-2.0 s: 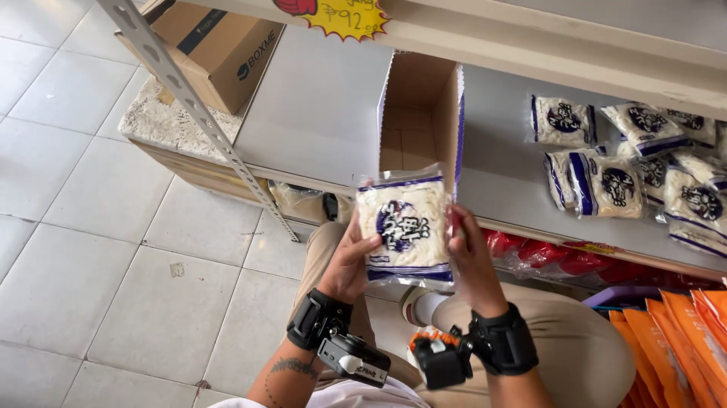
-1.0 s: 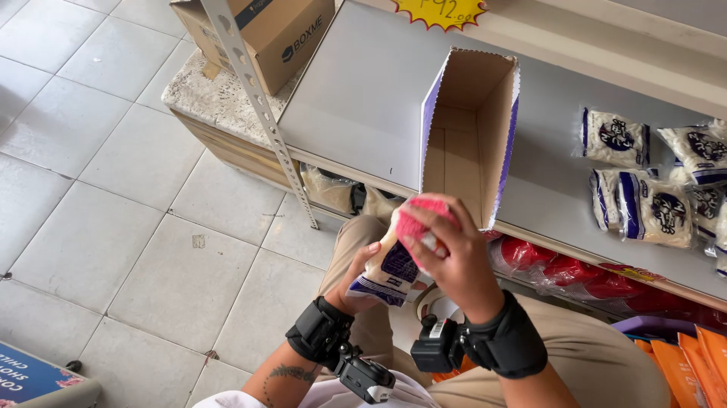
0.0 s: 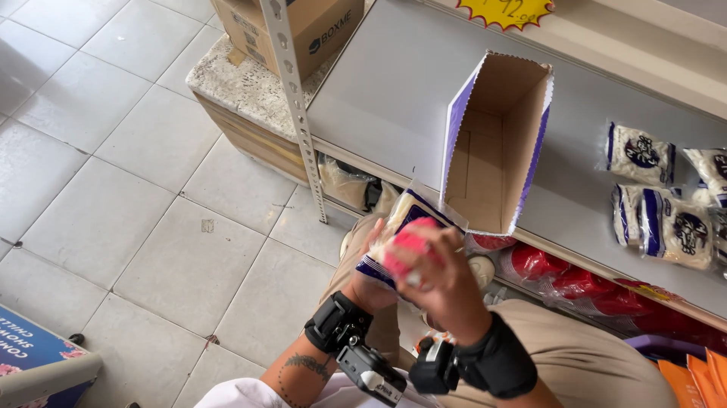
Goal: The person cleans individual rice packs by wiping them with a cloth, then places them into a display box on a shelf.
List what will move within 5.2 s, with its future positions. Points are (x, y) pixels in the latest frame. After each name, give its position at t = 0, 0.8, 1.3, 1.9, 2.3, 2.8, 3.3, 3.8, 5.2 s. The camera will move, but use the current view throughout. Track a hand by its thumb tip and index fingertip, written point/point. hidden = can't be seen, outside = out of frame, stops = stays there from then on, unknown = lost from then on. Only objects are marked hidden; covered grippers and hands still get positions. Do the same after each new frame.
white and purple noodle pack: (398, 232) (432, 241) (454, 227) (506, 207) (500, 214) (511, 159) (508, 111) (514, 133) (516, 152)
pink and white cloth: (411, 249) (602, 209) (586, 189) stops
purple cardboard display box: (496, 144) (496, 144) (496, 144) (496, 144) (496, 144) (496, 144) (496, 144) (522, 178) (507, 204)
left hand: (374, 230)/(408, 226) (408, 209)/(462, 222) (418, 189)/(469, 206) (460, 239)/(469, 211) (459, 236)/(469, 219) (488, 165)/(477, 144) (491, 111)/(475, 91) (490, 142)/(498, 103) (491, 138)/(508, 109)
right hand: (398, 278)/(391, 249) (577, 211)/(612, 179) (463, 266)/(462, 226) (548, 217)/(536, 212) (539, 217)/(524, 208) (536, 165)/(545, 142) (540, 103)/(548, 81) (537, 136)/(560, 114) (543, 160)/(561, 131)

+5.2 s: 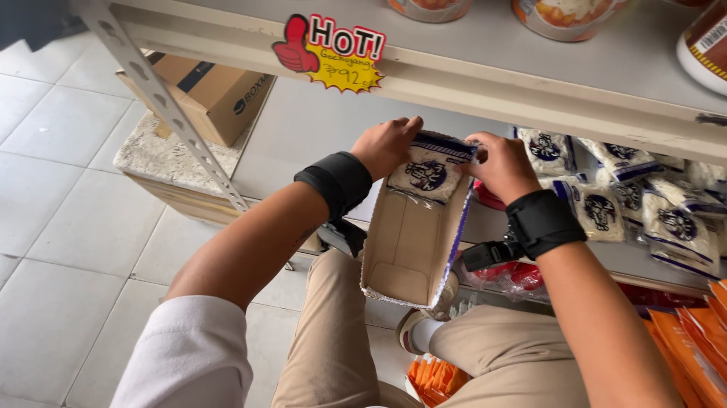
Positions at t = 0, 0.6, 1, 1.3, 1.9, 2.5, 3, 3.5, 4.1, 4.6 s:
white and purple noodle pack: (595, 212) (595, 212) (589, 205) (607, 210) (461, 241) (357, 245) (411, 242) (401, 267) (403, 261) (424, 258)
pink and white cloth: (488, 195) (488, 195) (488, 195) (488, 195) (488, 195) (512, 212) (399, 284) (456, 235) (464, 260) (445, 257)
purple cardboard display box: (417, 222) (412, 204) stops
left hand: (408, 158)/(415, 130) (410, 155)/(407, 102) (475, 224)/(481, 192) (498, 237)/(516, 232) (407, 219)/(459, 215) (316, 217)/(376, 196) (387, 258)/(409, 242) (376, 245)/(423, 243) (374, 234)/(422, 229) (399, 241)/(444, 243)
right hand: (456, 170)/(466, 141) (538, 180)/(555, 143) (566, 235)/(593, 199) (610, 223)/(616, 201) (499, 288)/(496, 220) (510, 221)/(517, 189) (407, 312)/(389, 282) (461, 250)/(451, 217) (464, 270)/(463, 240) (433, 288)/(434, 251)

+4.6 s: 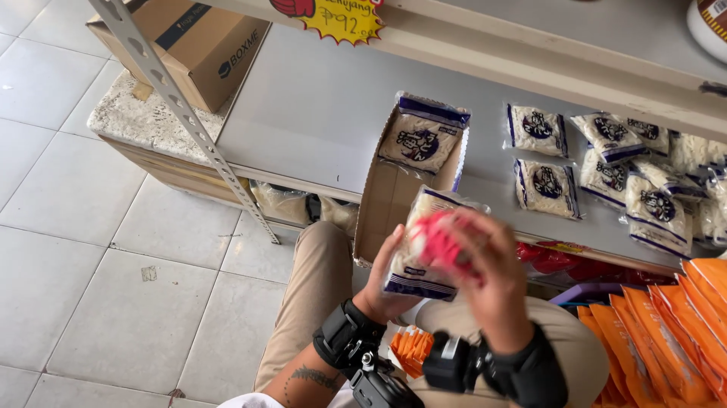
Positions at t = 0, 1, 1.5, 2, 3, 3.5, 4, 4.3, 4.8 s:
white and purple noodle pack: (426, 244) (414, 244) (435, 256) (427, 256) (408, 278) (404, 271) (401, 259) (401, 253) (387, 235)
pink and white cloth: (445, 244) (466, 240) (479, 271) (428, 294) (453, 269) (443, 275) (415, 273) (461, 230) (533, 213)
left hand: (397, 226)/(443, 229) (380, 235)/(419, 229) (417, 254)/(406, 205) (401, 247)/(442, 259) (394, 241)/(445, 235) (386, 235)/(443, 233) (385, 230)/(437, 228) (376, 223)/(430, 221) (358, 204)/(404, 184)
right hand: (431, 274)/(436, 237) (446, 256)/(465, 223) (483, 284)/(496, 244) (404, 320)/(424, 277) (430, 282)/(450, 249) (423, 287)/(444, 256) (400, 286)/(419, 252) (449, 232)/(468, 208) (521, 213)/(542, 198)

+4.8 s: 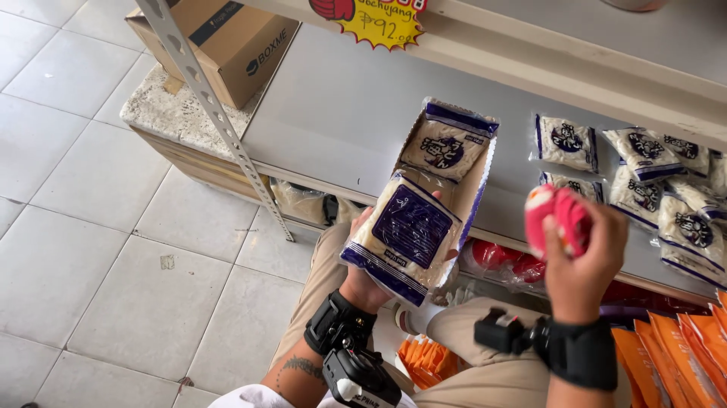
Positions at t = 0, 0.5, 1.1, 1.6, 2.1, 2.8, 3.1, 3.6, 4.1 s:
white and purple noodle pack: (403, 236) (415, 239) (485, 227) (471, 228) (461, 183) (455, 173) (456, 169) (465, 164) (459, 164)
pink and white cloth: (557, 222) (511, 180) stops
left hand: (374, 202)/(423, 184) (380, 203)/(438, 198) (420, 226)/(433, 221) (436, 238)/(432, 221) (427, 189)/(415, 162) (427, 183)/(459, 94) (432, 164)/(458, 101) (449, 134)/(457, 111) (454, 179)/(480, 123)
right hand: (543, 222)/(567, 207) (471, 266)/(500, 215) (501, 247)/(493, 238) (498, 234)/(492, 218) (475, 185)/(509, 145) (456, 190)/(482, 105) (455, 180)/(477, 106) (463, 164)/(479, 115) (489, 177)/(523, 112)

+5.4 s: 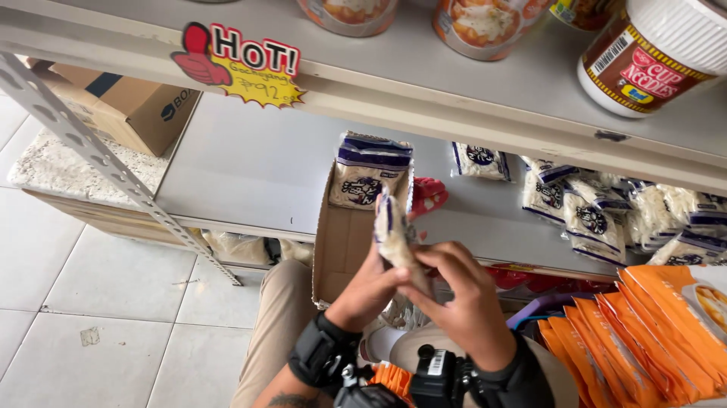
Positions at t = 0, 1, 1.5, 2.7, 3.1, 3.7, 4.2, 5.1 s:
white and purple noodle pack: (396, 241) (349, 264) (375, 290) (367, 260) (355, 262) (356, 263) (389, 267) (361, 289)
pink and white cloth: (427, 196) (468, 209) (399, 249) (357, 319) (364, 274) (383, 264) (443, 257) (396, 252)
left hand: (405, 266)/(398, 213) (306, 246)/(359, 238) (358, 264)/(379, 230) (327, 243)/(374, 241) (316, 242)/(363, 232) (316, 238)/(355, 218) (351, 253)/(359, 225) (346, 265)/(379, 230)
right hand: (411, 278)/(425, 254) (449, 215)/(477, 180) (386, 270)/(378, 234) (359, 356)/(351, 328) (365, 307)/(362, 281) (373, 288)/(387, 258) (437, 269)/(458, 241) (380, 276)/(383, 248)

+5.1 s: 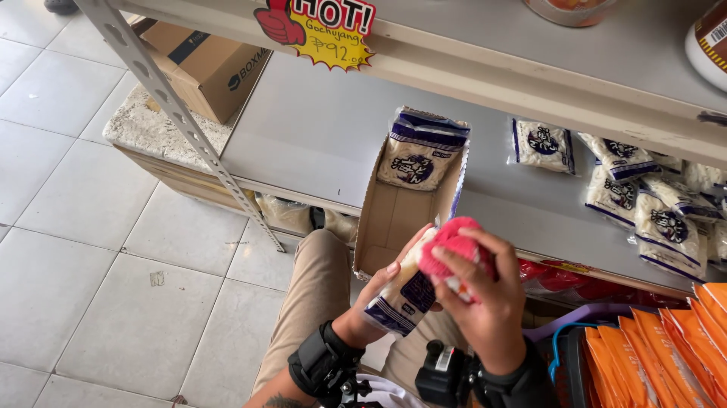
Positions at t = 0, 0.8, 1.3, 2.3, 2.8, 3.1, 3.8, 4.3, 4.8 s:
white and purple noodle pack: (407, 286) (395, 265) (391, 280) (403, 269) (407, 267) (484, 225) (456, 222) (434, 167) (422, 179)
pink and white cloth: (457, 256) (463, 273) (420, 260) (531, 209) (575, 199) stops
left hand: (396, 261)/(431, 227) (362, 229)/(422, 220) (371, 248)/(416, 248) (371, 230)/(426, 228) (380, 229)/(423, 220) (416, 258)/(423, 218) (411, 241)/(412, 219) (423, 237)/(398, 188) (427, 261)/(428, 250)
right hand: (431, 276)/(438, 247) (443, 289)/(452, 264) (403, 293)/(402, 263) (517, 228)/(553, 190) (435, 291)/(434, 257) (504, 255)/(499, 234) (482, 227)/(508, 173) (448, 172)/(447, 139) (431, 181)/(431, 145)

